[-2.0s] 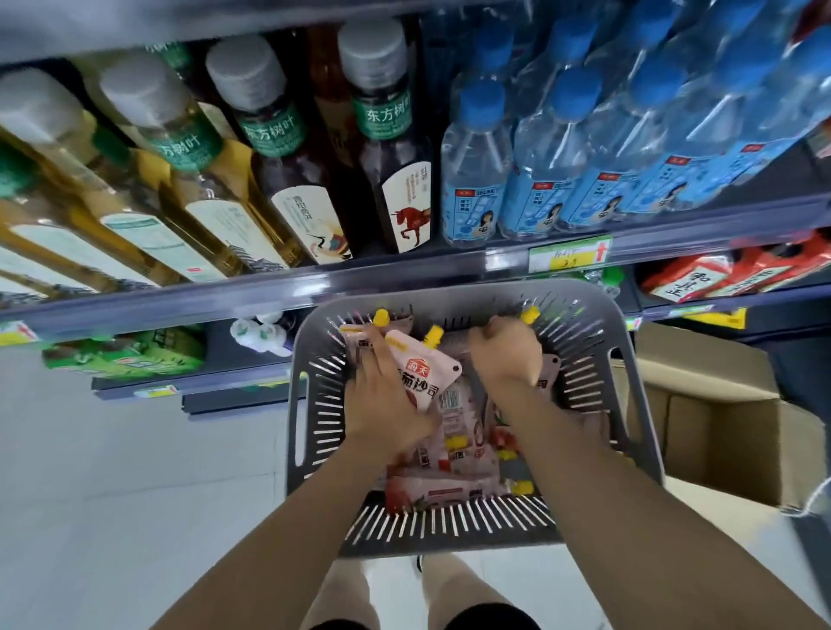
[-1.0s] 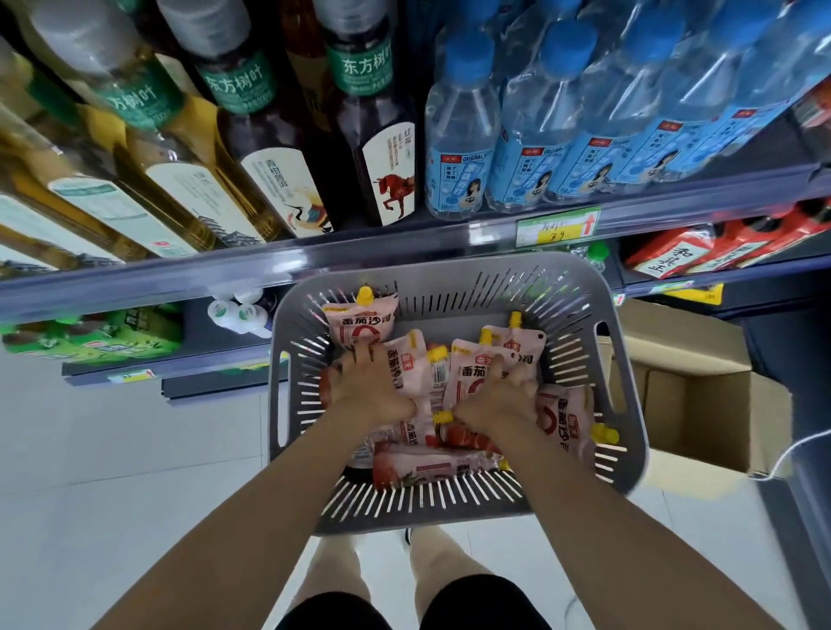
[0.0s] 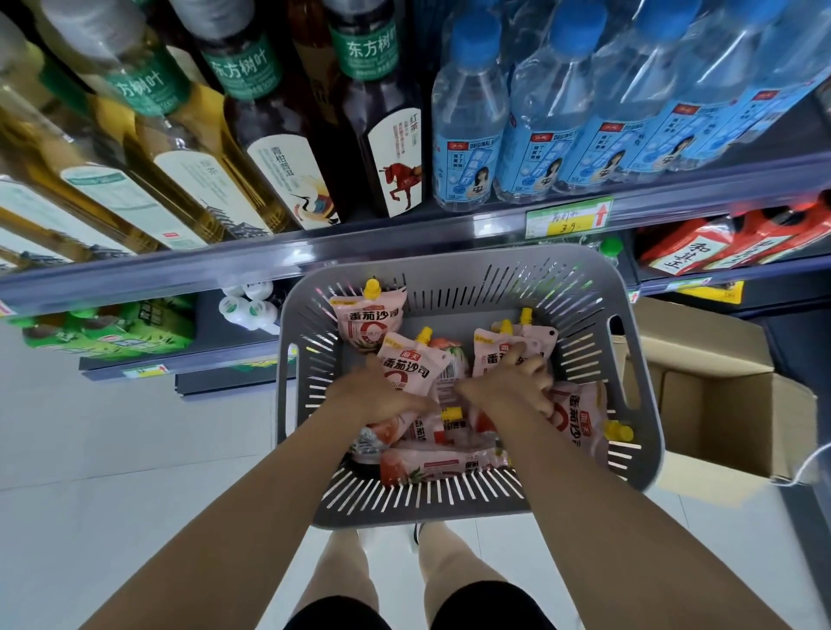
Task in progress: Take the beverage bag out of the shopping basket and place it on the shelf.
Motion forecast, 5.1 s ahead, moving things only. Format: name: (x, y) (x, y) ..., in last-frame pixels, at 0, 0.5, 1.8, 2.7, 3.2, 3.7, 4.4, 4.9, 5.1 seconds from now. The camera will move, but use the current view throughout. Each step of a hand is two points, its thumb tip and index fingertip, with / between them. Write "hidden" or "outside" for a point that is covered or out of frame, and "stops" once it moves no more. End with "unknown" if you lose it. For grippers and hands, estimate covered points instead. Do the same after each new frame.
pink spouted ketchup pouch: (404, 378) (408, 359) hidden hidden hidden hidden hidden hidden hidden
pink spouted ketchup pouch: (500, 370) (523, 370) hidden hidden hidden hidden hidden hidden hidden
left hand: (441, 411)/(382, 364) (419, 408)/(377, 324) unknown
right hand: (458, 380)/(525, 342) (481, 371)/(558, 346) unknown

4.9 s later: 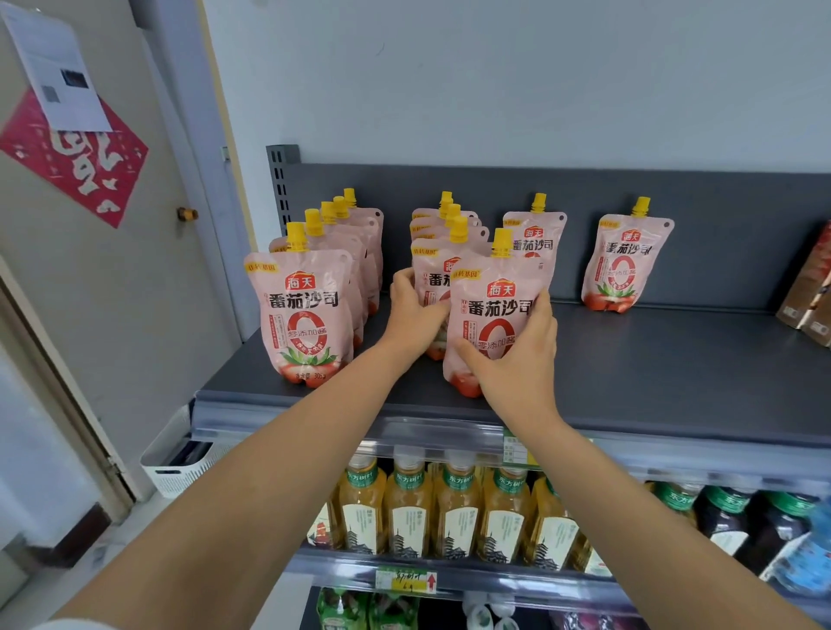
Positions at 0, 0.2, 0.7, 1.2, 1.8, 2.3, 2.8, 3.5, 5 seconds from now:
pink spouted ketchup pouch: (493, 323) (480, 323) (446, 320) stops
left hand: (458, 297)/(425, 270) (416, 297)/(417, 270) (474, 389)/(445, 305) outside/(749, 591) outside outside outside outside outside
right hand: (454, 339)/(536, 284) (443, 337)/(525, 282) (502, 371)/(567, 303) outside outside outside outside outside outside

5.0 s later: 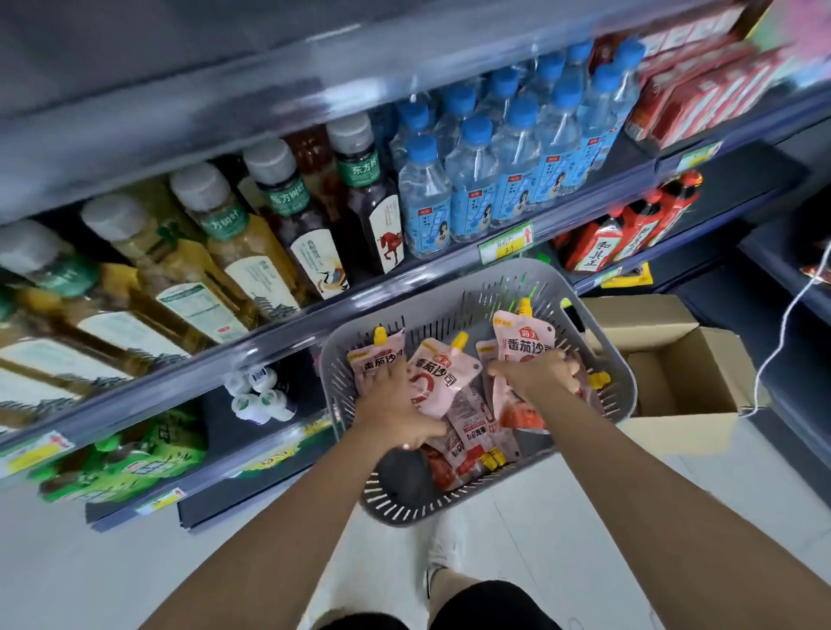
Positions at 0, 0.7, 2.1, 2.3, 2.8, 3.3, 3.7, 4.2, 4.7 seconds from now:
pink spouted ketchup pouch: (435, 381) outside outside outside outside outside stops
pink spouted ketchup pouch: (522, 368) (189, 417) outside outside outside outside outside outside outside
left hand: (444, 431)/(403, 353) outside outside outside outside outside outside outside outside
right hand: (486, 363)/(558, 355) (230, 338)/(394, 244) outside outside outside outside outside outside outside

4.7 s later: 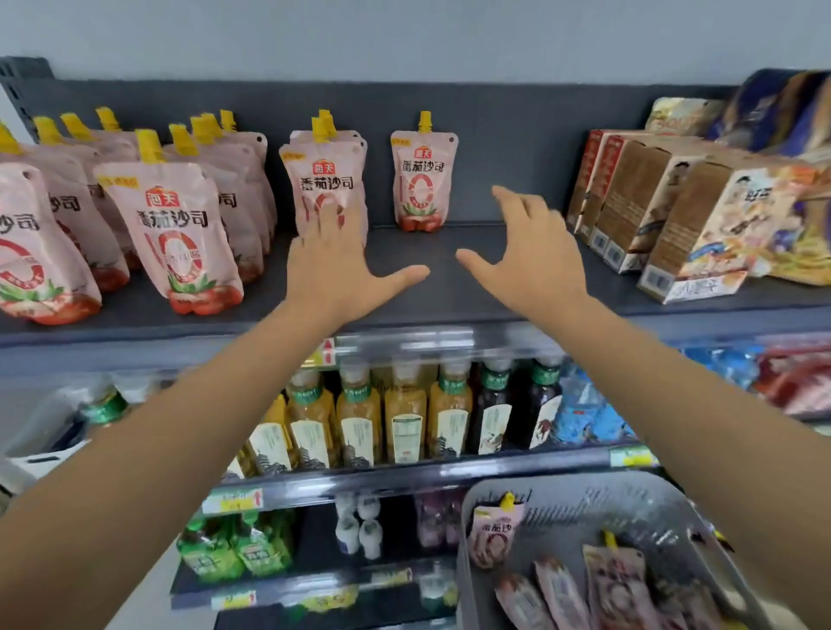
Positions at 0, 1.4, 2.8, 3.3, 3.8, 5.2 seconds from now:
pink spouted ketchup pouch: (523, 603) outside (553, 629) (546, 622) (541, 603) (550, 588)
pink spouted ketchup pouch: (562, 595) (568, 614) (595, 623) (593, 607) (596, 591) (626, 580)
left hand: (427, 263)/(348, 191) (538, 620)/(558, 572) outside/(561, 611) (539, 607)/(533, 617) (522, 584)/(526, 598) outside/(514, 573)
right hand: (458, 246)/(498, 183) outside outside/(582, 586) outside/(586, 580) (566, 589)/(581, 545) (603, 596)/(653, 570)

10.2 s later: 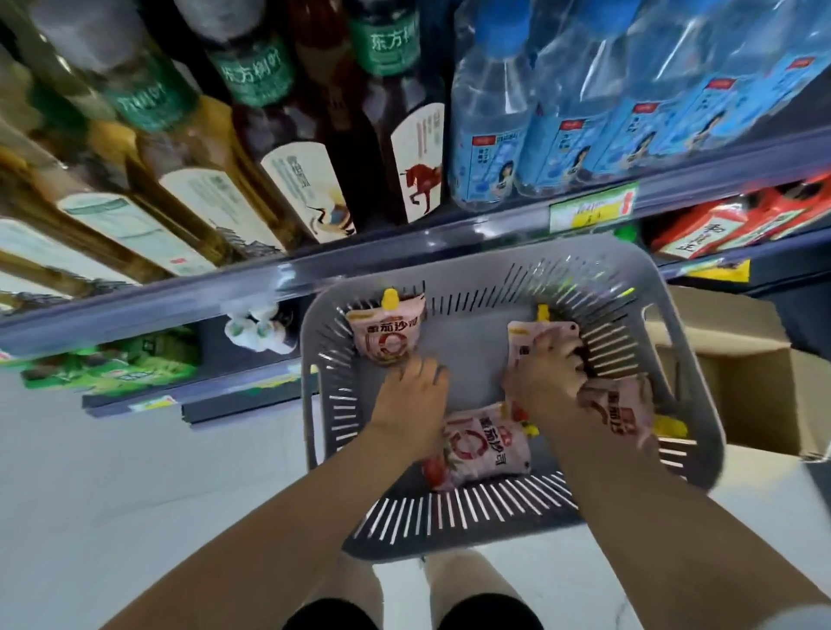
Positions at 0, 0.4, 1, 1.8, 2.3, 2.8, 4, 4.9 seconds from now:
pink spouted ketchup pouch: (476, 447) (477, 446) (445, 385) (464, 357) hidden hidden hidden hidden
pink spouted ketchup pouch: (540, 364) (534, 366) (541, 381) (603, 377) hidden hidden hidden hidden
left hand: (446, 414)/(444, 357) (466, 481)/(477, 419) (471, 437)/(429, 356) (472, 439)/(431, 311) unknown
right hand: (504, 366)/(563, 329) (496, 368)/(551, 331) (514, 351)/(547, 350) (568, 348)/(592, 319) unknown

